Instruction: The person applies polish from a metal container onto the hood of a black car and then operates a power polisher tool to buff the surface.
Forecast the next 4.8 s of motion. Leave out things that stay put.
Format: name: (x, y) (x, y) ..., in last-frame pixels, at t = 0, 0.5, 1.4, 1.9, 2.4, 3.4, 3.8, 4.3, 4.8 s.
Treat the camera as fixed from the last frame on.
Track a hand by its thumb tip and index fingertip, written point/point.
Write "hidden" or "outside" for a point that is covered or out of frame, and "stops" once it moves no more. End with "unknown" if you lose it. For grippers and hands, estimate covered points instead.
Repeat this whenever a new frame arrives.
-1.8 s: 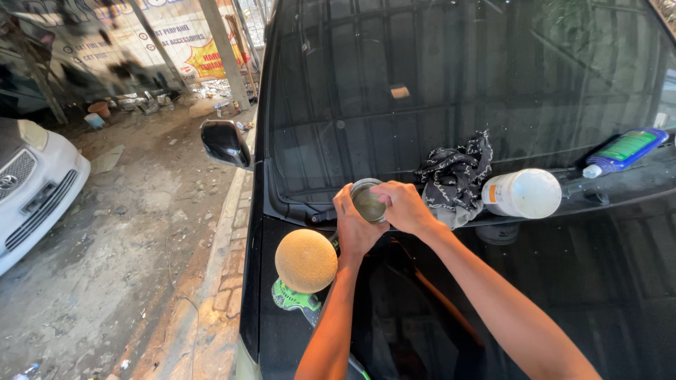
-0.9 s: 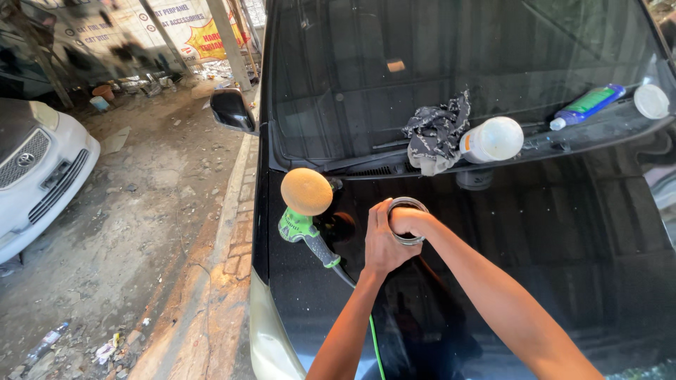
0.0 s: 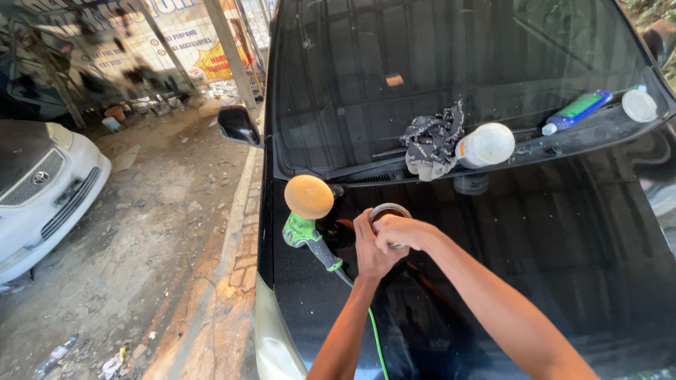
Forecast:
white metal polish can: (390, 222) (392, 225) (423, 298) (401, 329) (342, 354) (378, 377) (372, 375) outside outside
left hand: (406, 242)/(369, 208) (411, 250)/(372, 211) (432, 306)/(401, 286) (417, 345)/(378, 319) (366, 364)/(316, 339) outside/(359, 361) outside/(350, 355) outside/(332, 362) outside/(321, 363)
right hand: (387, 248)/(383, 244) (366, 243)/(368, 240) (385, 330)/(399, 316) (378, 367)/(395, 323) outside outside/(380, 377) outside/(362, 375) (416, 372)/(404, 354) outside/(391, 375)

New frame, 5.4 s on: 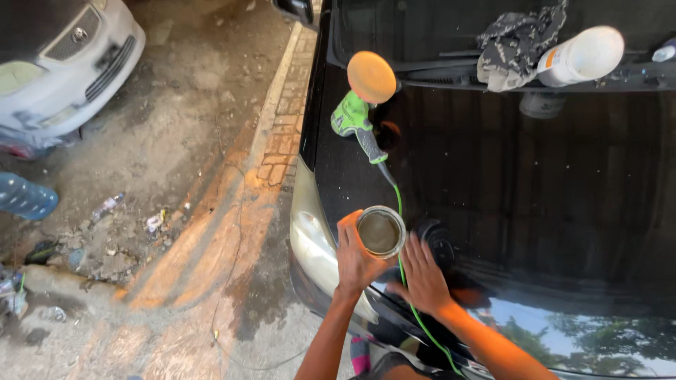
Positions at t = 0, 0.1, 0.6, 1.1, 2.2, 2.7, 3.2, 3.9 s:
white metal polish can: (379, 232) (375, 223) (369, 220) (385, 212) (450, 33) (440, 15) (442, 27) (438, 27)
left hand: (396, 243)/(360, 208) (391, 239)/(356, 207) (388, 237)/(348, 205) (403, 229)/(365, 195) (452, 69)/(429, 23) (451, 45)/(418, 5) (445, 87)/(412, 55) (418, 110)/(395, 85)
right hand: (388, 287)/(405, 243) (397, 302)/(408, 253) (400, 279)/(413, 236) (408, 287)/(419, 242) (467, 56)/(468, 36) (457, 52)/(450, 24) (442, 56)/(445, 33) (443, 61)/(442, 51)

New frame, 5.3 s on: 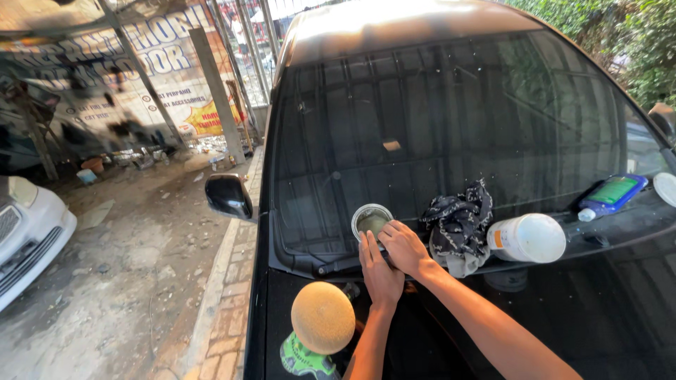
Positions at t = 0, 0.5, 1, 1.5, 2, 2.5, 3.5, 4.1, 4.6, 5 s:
green power polisher with orange pad: (314, 344) (314, 344) (301, 350) outside outside outside outside outside outside outside
left hand: (398, 259)/(367, 232) (393, 344)/(380, 323) (325, 370)/(280, 368) outside outside outside outside outside outside outside
right hand: (390, 251)/(382, 238) (399, 282)/(401, 264) outside outside outside outside outside outside outside outside

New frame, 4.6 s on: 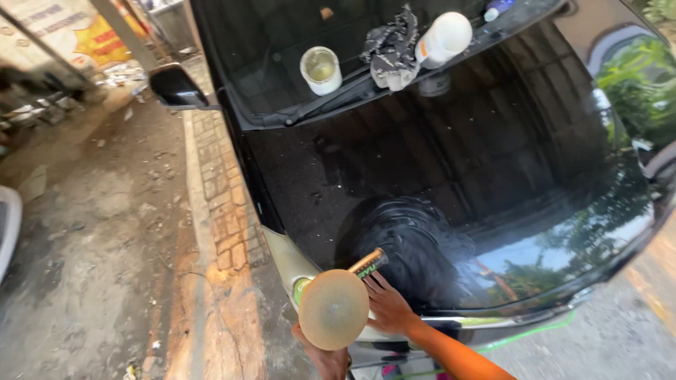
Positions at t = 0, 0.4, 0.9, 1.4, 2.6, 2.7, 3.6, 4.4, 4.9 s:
green power polisher with orange pad: (332, 309) (340, 311) (330, 318) (287, 340) (386, 305) (384, 303) (362, 296) (463, 270) (405, 279)
left hand: (342, 315)/(307, 314) (350, 322)/(312, 315) (342, 330)/(296, 325) (323, 328)/(288, 332) (391, 328)/(357, 315) (396, 325)/(368, 317) (396, 332)/(386, 315) (378, 357)/(372, 332) (384, 319)/(361, 312)
right hand: (359, 320)/(352, 284) (401, 332)/(436, 295) (330, 253)/(345, 209) (318, 273)/(318, 231) (404, 321)/(420, 289) (381, 344)/(401, 296) (422, 363)/(416, 344) (450, 299)/(446, 295) (407, 302)/(415, 287)

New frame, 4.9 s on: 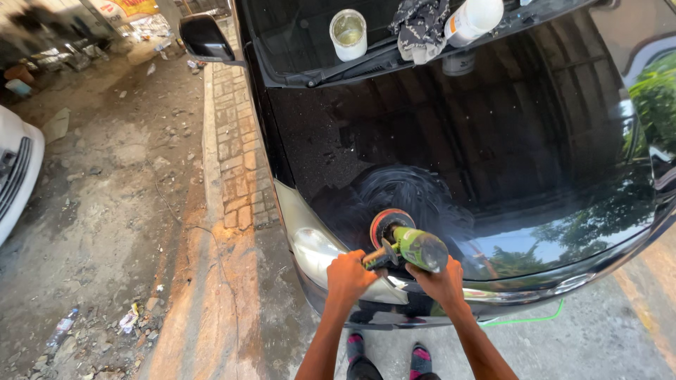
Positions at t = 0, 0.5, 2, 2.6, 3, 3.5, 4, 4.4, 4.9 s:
green power polisher with orange pad: (410, 243) (392, 222) (357, 192) (404, 169) (389, 173) (337, 187) (343, 223) (361, 253) (380, 284)
left hand: (386, 275)/(365, 268) (366, 245)/(349, 243) (332, 225)/(323, 224) (373, 198)/(363, 194) (354, 205)/(348, 201) (316, 222)/(309, 224) (331, 262)/(324, 265) (352, 293)/(345, 296) (376, 323)/(366, 328)
right hand: (409, 264)/(418, 252) (393, 248)/(405, 241) (370, 211)/(381, 206) (415, 185)/(430, 185) (399, 193)/(414, 191) (350, 202)/(362, 198) (361, 237)/(372, 229) (381, 273)/(389, 260) (400, 303)/(405, 286)

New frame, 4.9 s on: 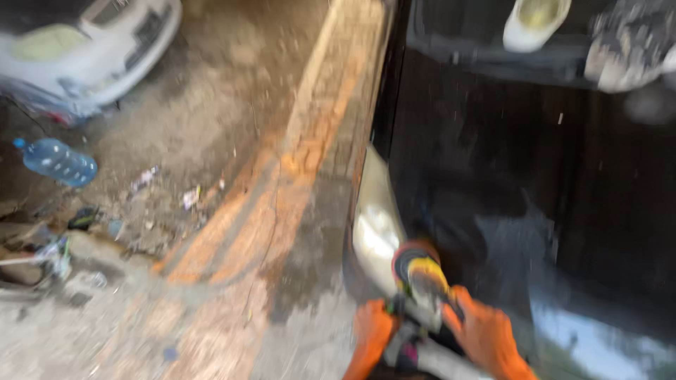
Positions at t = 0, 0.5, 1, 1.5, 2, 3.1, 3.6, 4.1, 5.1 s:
green power polisher with orange pad: (421, 275) (433, 282) (445, 292) (438, 289) (432, 274) (428, 243) (447, 272) (454, 287) (480, 280)
left hand: (397, 307)/(385, 306) (418, 321)/(409, 320) (437, 332)/(425, 332) (434, 335)/(423, 335) (429, 320)/(418, 320) (422, 286)/(408, 289) (443, 316)/(430, 316) (452, 336)/(442, 337) (446, 311)/(435, 312)
right hand: (437, 306)/(450, 292) (460, 311)/(471, 293) (476, 320)/(485, 301) (467, 315)/(479, 297) (463, 298)/(476, 281) (458, 265)/(472, 250) (480, 295)/(494, 280) (489, 312)/(503, 297) (506, 313)/(516, 299)

